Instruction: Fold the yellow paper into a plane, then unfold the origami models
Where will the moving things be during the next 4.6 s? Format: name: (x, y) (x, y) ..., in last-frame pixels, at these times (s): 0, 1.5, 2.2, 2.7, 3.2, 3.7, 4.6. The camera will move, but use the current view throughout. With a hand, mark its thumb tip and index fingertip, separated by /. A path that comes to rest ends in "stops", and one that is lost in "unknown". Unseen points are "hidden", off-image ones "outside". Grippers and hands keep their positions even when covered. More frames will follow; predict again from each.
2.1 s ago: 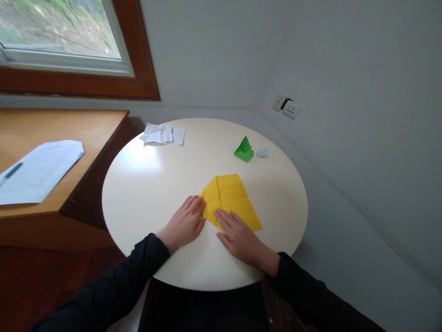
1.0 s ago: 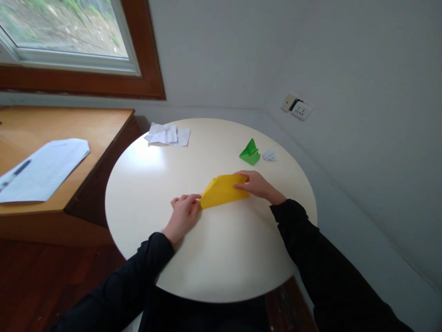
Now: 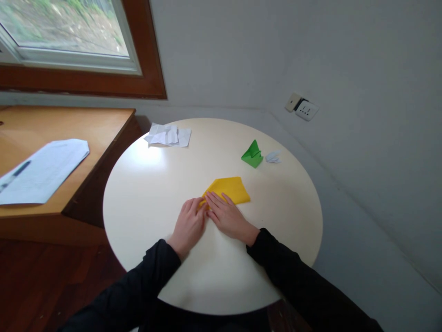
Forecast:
yellow paper plane: (227, 192) (225, 199) (227, 200) stops
left hand: (202, 212)/(210, 205) (206, 226)/(207, 211) (201, 228)/(203, 211) (200, 228)/(202, 211) (204, 225)/(203, 206) (201, 214)/(202, 209) (210, 207)/(214, 207)
right hand: (208, 211)/(203, 198) (213, 208)/(212, 211) (198, 203)/(202, 207) (204, 212)/(199, 208) (208, 220)/(200, 207) (235, 209)/(229, 198) (232, 210)/(229, 198)

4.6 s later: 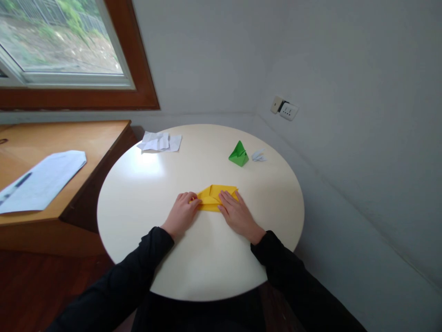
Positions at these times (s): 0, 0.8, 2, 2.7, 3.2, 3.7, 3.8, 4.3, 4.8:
yellow paper plane: (215, 197) (204, 201) (219, 185) (215, 195) (213, 201) stops
left hand: (197, 205)/(202, 204) (204, 225)/(204, 209) (186, 202)/(190, 204) (191, 208)/(192, 211) (189, 203)/(190, 207) (191, 203)/(187, 207) (191, 203)/(187, 207) (201, 222)/(201, 204) (206, 227)/(201, 207)
right hand: (218, 206)/(216, 196) (209, 195)/(205, 189) (198, 198)/(198, 200) (203, 206)/(207, 208) (203, 200)/(209, 203) (205, 203)/(216, 203) (206, 203)/(217, 203) (206, 204)/(216, 202) (210, 201)/(217, 202)

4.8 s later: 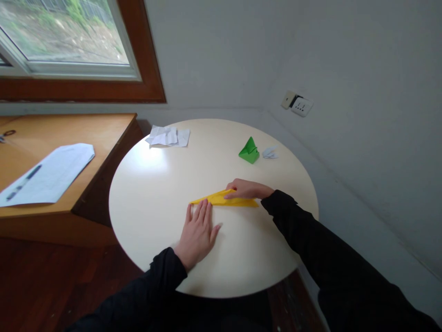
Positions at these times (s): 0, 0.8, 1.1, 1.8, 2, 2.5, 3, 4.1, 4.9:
yellow paper plane: (225, 198) (228, 197) (227, 197) (226, 198) (228, 197) (227, 197) (226, 194) (224, 166) (226, 180)
left hand: (219, 225)/(213, 204) (216, 223)/(212, 204) (216, 223)/(212, 204) (217, 223)/(212, 205) (214, 220)/(212, 205) (212, 202)/(208, 196) (211, 208)/(210, 213) (211, 181)/(209, 184) (205, 189)/(206, 188)
right hand: (223, 199)/(228, 200) (241, 206)/(252, 199) (252, 206)/(258, 201) (243, 219)/(238, 207) (246, 220)/(241, 207) (254, 222)/(245, 217) (256, 223)/(248, 222) (231, 178)/(229, 180) (220, 193)/(215, 193)

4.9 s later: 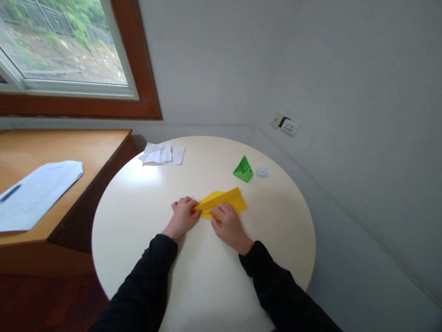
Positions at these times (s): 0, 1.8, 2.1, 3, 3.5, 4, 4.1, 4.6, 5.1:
yellow paper plane: (221, 201) (216, 188) (212, 190) (227, 207) (245, 197) (263, 190) (262, 189) (278, 189) (278, 189)
left hand: (199, 210)/(201, 209) (201, 205)/(205, 201) (210, 205)/(218, 209) (216, 213)/(215, 201) (203, 202)/(208, 199) (202, 202)/(207, 201) (202, 202)/(206, 201) (195, 198)/(192, 202) (191, 197)/(184, 202)
right hand: (215, 216)/(210, 216) (221, 210)/(224, 219) (215, 212)/(217, 222) (221, 219)/(212, 210) (247, 194)/(246, 195) (262, 186)/(259, 184) (263, 187)/(259, 181) (216, 167)/(219, 166) (181, 185)/(188, 186)

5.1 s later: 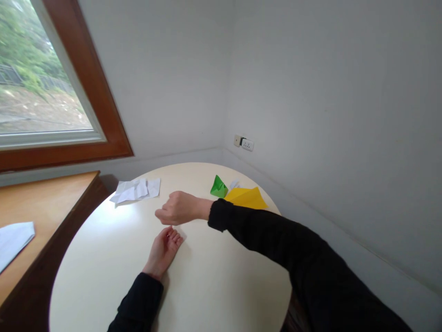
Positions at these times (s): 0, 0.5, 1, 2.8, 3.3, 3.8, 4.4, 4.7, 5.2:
yellow paper plane: (244, 198) (244, 198) (242, 201) (195, 241) (186, 249) (183, 257) (183, 258) (179, 262) (197, 245)
left hand: (174, 227)/(167, 235) (173, 228)/(167, 234) (174, 228)/(168, 234) (184, 228)/(186, 225) (184, 229)/(182, 229) (178, 225)/(177, 232) (171, 232)/(171, 235) (168, 228)/(173, 237) (171, 224)/(177, 226)
right hand: (161, 217)/(168, 216) (254, 270)/(262, 276) (232, 202)/(232, 200) (198, 218)/(194, 220) (192, 225)/(187, 228) (186, 241)/(183, 245) (185, 238)/(186, 233) (177, 251)/(183, 255) (196, 232)/(201, 237)

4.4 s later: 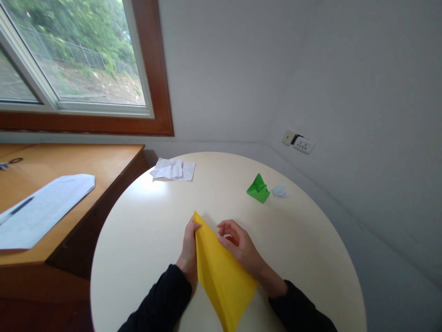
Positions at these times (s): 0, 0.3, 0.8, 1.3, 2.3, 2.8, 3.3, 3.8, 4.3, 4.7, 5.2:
yellow paper plane: (222, 272) (216, 276) (244, 263) (281, 219) (278, 211) (270, 212) (270, 214) (271, 214) (274, 216) (270, 214) (278, 214)
left hand: (202, 224)/(201, 227) (198, 218)/(202, 229) (204, 216)/(208, 219) (217, 222)/(213, 225) (215, 223)/(214, 227) (244, 217)/(244, 210) (248, 212)/(250, 213) (247, 211)/(249, 212) (248, 211)/(249, 209) (248, 208)/(249, 204) (210, 223)/(206, 229)
right hand: (217, 237)/(217, 231) (206, 248)/(211, 254) (230, 235)/(235, 242) (275, 213)/(272, 214) (272, 209)/(263, 203) (263, 212)/(256, 210) (264, 193)/(266, 187) (269, 197)/(269, 197) (269, 189)/(270, 190) (276, 202)/(276, 207) (246, 257)/(242, 257)

